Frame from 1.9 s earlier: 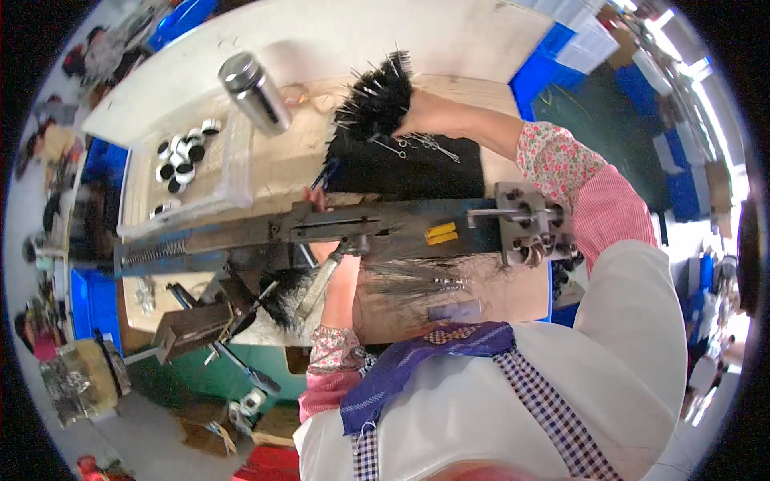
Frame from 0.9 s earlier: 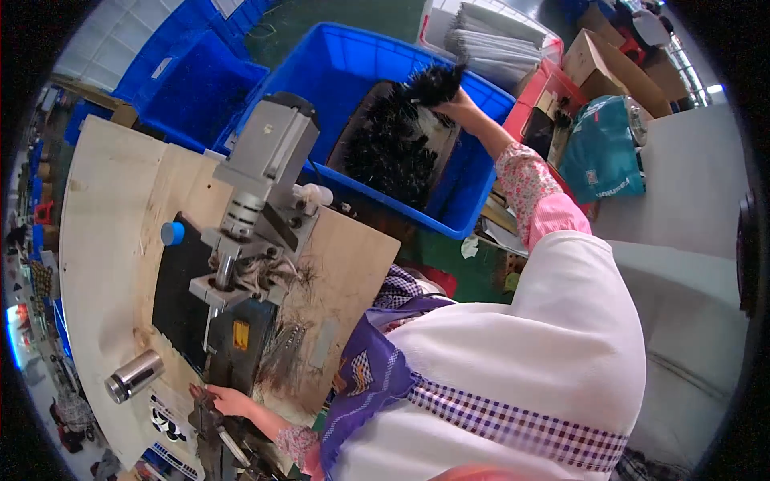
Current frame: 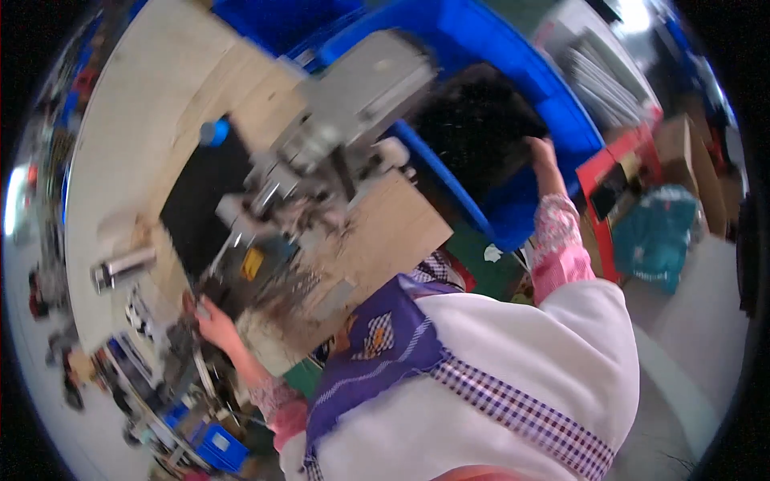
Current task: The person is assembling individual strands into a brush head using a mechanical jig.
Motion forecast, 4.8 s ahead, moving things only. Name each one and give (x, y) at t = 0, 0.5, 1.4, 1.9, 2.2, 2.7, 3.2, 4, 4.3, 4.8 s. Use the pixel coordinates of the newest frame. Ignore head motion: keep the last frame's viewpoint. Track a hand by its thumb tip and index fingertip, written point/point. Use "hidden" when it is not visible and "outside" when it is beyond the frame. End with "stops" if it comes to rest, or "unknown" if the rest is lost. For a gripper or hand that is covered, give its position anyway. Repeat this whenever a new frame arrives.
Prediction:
flat gray metal plate: (333, 299) (333, 299) (262, 265) (271, 261) (321, 250) (328, 247) (252, 266) (207, 265) (198, 272) (193, 286)
left hand: (203, 297)/(188, 292) (267, 327)/(251, 316) (247, 347)/(251, 338) (250, 356)/(265, 357) (296, 308)/(289, 309) (291, 294)/(286, 292) (272, 276)/(270, 267) (226, 267)/(224, 264) (200, 285)/(202, 286) (240, 308)/(246, 300)
right hand: (525, 137)/(531, 133) (322, 303)/(306, 300) (280, 256)/(256, 250) (287, 258)/(271, 247) (328, 256)/(326, 241) (331, 257)/(332, 240) (272, 255)/(253, 253) (221, 252)/(214, 251) (206, 275)/(200, 266) (201, 281)/(195, 274)

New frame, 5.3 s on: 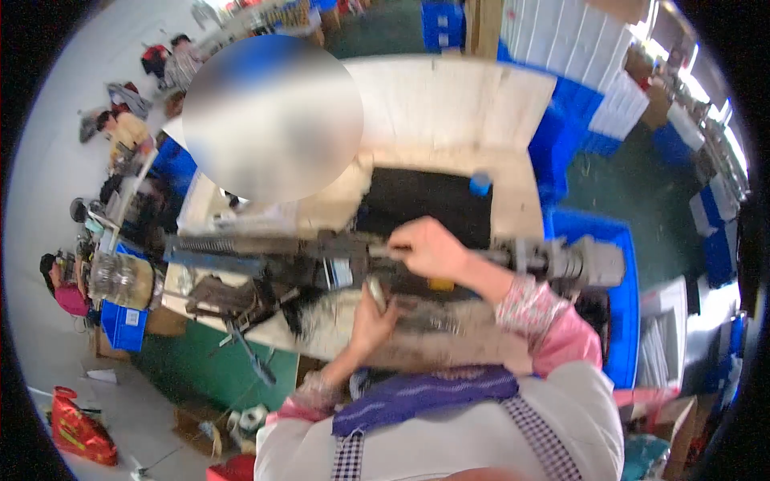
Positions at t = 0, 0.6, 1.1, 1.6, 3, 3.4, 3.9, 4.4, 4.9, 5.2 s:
yellow grooved block: (440, 284) (445, 280) (448, 277) hidden (415, 247) (413, 249) (402, 247) (400, 248) (401, 248) (396, 241)
flat gray metal plate: (385, 251) (433, 261) (445, 264) hidden (419, 199) (413, 236) (414, 243) (408, 242) (406, 242) (394, 251)
left hand: (404, 300)/(393, 293) (278, 301)/(295, 308) (283, 297)/(297, 298) (439, 265)/(443, 280) (376, 245)/(432, 238) (367, 248)/(421, 236) (357, 246)/(411, 240) (350, 255)/(402, 246) (348, 249)/(402, 245) (348, 249)/(401, 249)
right hand: (398, 254)/(397, 250) (441, 264)/(447, 256) (451, 271)/(451, 261) (443, 270)/(450, 267) (424, 223)/(419, 207) (431, 244)/(426, 235) (434, 242)/(429, 240) (426, 244)/(419, 235) (428, 242)/(421, 239) (408, 255)/(405, 241)

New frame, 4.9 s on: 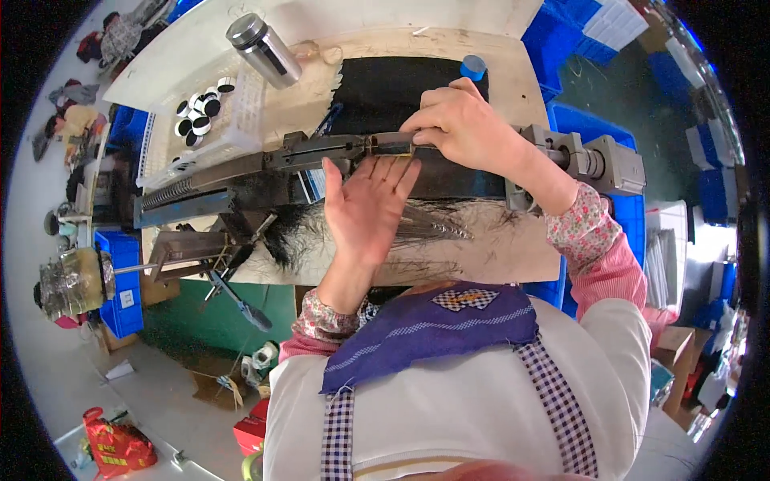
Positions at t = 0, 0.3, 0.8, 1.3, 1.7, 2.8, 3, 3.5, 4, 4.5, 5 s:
yellow grooved block: (390, 147) (382, 139) (384, 138) (427, 172) (435, 188) stops
flat gray metal plate: (395, 139) (381, 152) (414, 205) (433, 238) (442, 255) (431, 156) (416, 154) (402, 130) (411, 141) (378, 142) (389, 169)
silver clamp lever: (371, 206) (371, 206) (371, 206) (371, 206) (371, 206) (380, 202) (350, 189) (297, 215) (297, 215) (297, 215) (372, 200)
blue-handled cutter lever: (250, 313) (250, 313) (250, 313) (250, 313) (224, 293) (246, 317) stops
looped wire pin: (423, 147) (423, 147) (423, 147) (423, 147) (423, 147) hidden hidden (393, 135) hidden hidden hidden
left hand: (322, 158)/(390, 144) (323, 158)/(389, 148) (327, 148)/(391, 146) (418, 185)/(421, 177) (254, 301)/(218, 292) (400, 215)/(412, 218) (350, 200)/(366, 211) (445, 213)/(428, 213) (387, 153)/(381, 156) (329, 191)/(368, 204) (388, 225)/(361, 201)
right hand: (422, 138)/(413, 135) (400, 154)/(395, 137) (412, 165)/(402, 140) (450, 263)/(444, 256) (443, 264)/(444, 253) (450, 154)/(434, 141) (441, 148)/(439, 143) (419, 131)/(425, 130) (418, 146)/(420, 137) (390, 143)/(380, 137) (412, 158)/(386, 148)

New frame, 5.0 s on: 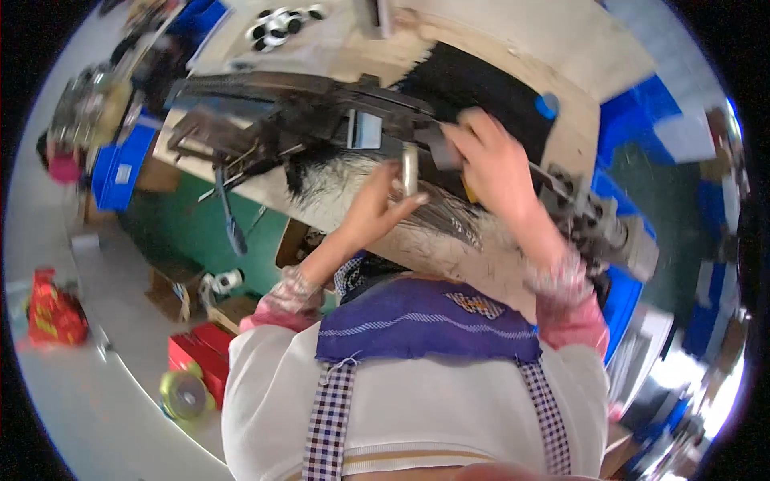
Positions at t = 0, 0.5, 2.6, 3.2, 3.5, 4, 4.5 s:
yellow grooved block: (470, 190) (476, 168) (455, 130) (458, 135) (459, 131) (457, 129) (456, 124)
flat gray metal plate: (444, 149) hidden (503, 101) (458, 126) (463, 124) (466, 125) (446, 143)
left hand: (416, 201)/(401, 168) (303, 198)/(280, 193) (414, 109)/(479, 129) (409, 116)/(465, 131) (408, 108)/(469, 126) (405, 112)/(467, 128) (397, 117)/(455, 134)
right hand: (469, 150)/(451, 130) (472, 172)/(489, 157) (497, 117)/(491, 97) (477, 130)/(475, 125) (484, 134)/(480, 127) (483, 132)/(479, 126) (476, 155)/(467, 145)

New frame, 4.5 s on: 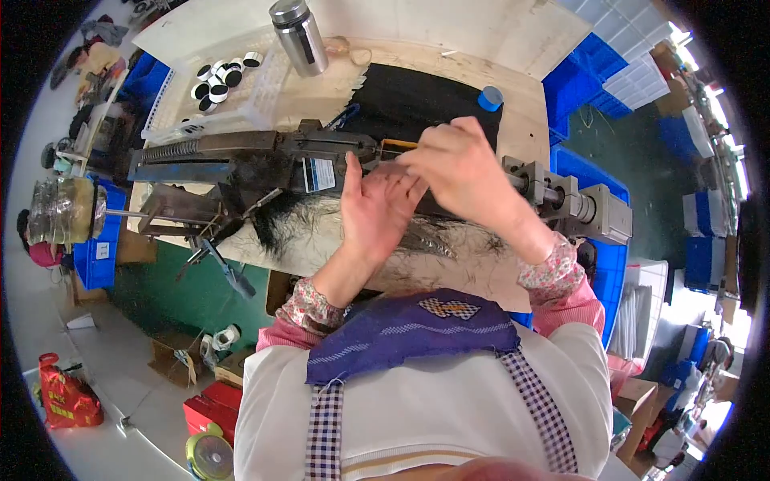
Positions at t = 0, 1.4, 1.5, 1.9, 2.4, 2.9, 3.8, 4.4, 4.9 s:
yellow grooved block: (397, 148) (393, 148) (395, 156) (435, 184) (451, 195) stops
flat gray metal plate: (392, 168) hidden hidden (448, 262) (460, 265) (540, 235) (434, 176) (429, 118) (417, 140)
silver clamp lever: (377, 209) (377, 209) (377, 209) (377, 209) (377, 209) (377, 209) (370, 184) (300, 189) (300, 189)
blue-handled cutter lever: (236, 279) (236, 279) (236, 279) (236, 279) (209, 292) (219, 294) stops
looped wire pin: (428, 158) (428, 158) (428, 158) (428, 158) (428, 158) hidden hidden (410, 128) hidden
left hand: (342, 155)/(398, 159) (339, 152)/(395, 153) (348, 147)/(390, 160) (423, 187)/(431, 182) (215, 289)/(180, 284) (334, 254)/(299, 211) (368, 192)/(380, 205) (449, 194)/(443, 195) (375, 145)/(382, 142)
right hand: (424, 172)/(413, 166) (416, 168)/(423, 160) (416, 161)/(423, 155) (458, 267)/(454, 252) (458, 269)/(458, 260) (525, 224)/(528, 221) (453, 175)/(446, 165) (435, 137)/(440, 123) (409, 149)/(408, 139)

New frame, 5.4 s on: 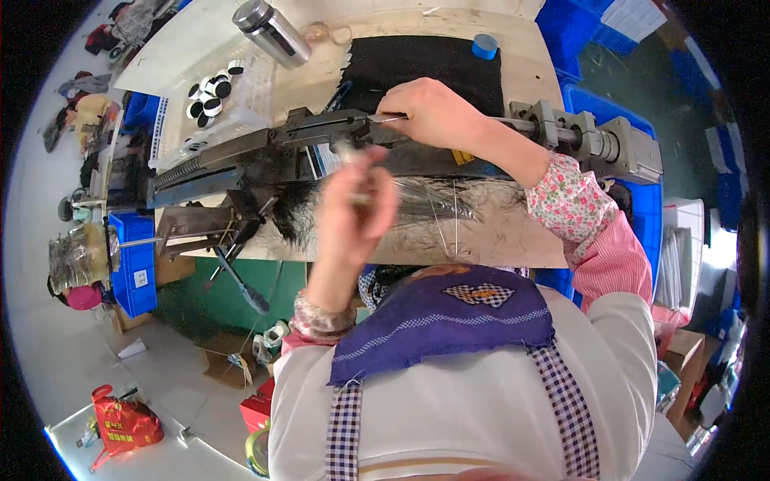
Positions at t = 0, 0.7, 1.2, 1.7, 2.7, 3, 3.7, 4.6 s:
yellow grooved block: (463, 155) (467, 139) (480, 212) (488, 114) (415, 110) (423, 112) (414, 118) (400, 120)
flat gray metal plate: (387, 117) hidden hidden (508, 90) (427, 97) (433, 79) (420, 104) (394, 112)
silver clamp lever: (349, 156) (367, 177) (367, 177) (367, 177) (367, 177) (367, 177) (367, 177) hidden
looped wire pin: (375, 118) (423, 117) (423, 117) (423, 117) (423, 117) (423, 117) (423, 117) hidden
left hand: (364, 151)/(397, 159) (267, 206)/(283, 204) (464, 127)/(469, 152) (418, 121)/(432, 140) (409, 116)/(426, 132) (409, 114)/(438, 128) (359, 126)/(425, 104) (347, 130)/(405, 113)
right hand: (385, 123)/(387, 117) (462, 135)/(474, 124) (481, 203)/(493, 191) (494, 102)/(495, 94) (425, 113)/(415, 102) (425, 100)/(421, 103) (434, 105)/(427, 100) (410, 115)/(402, 110)

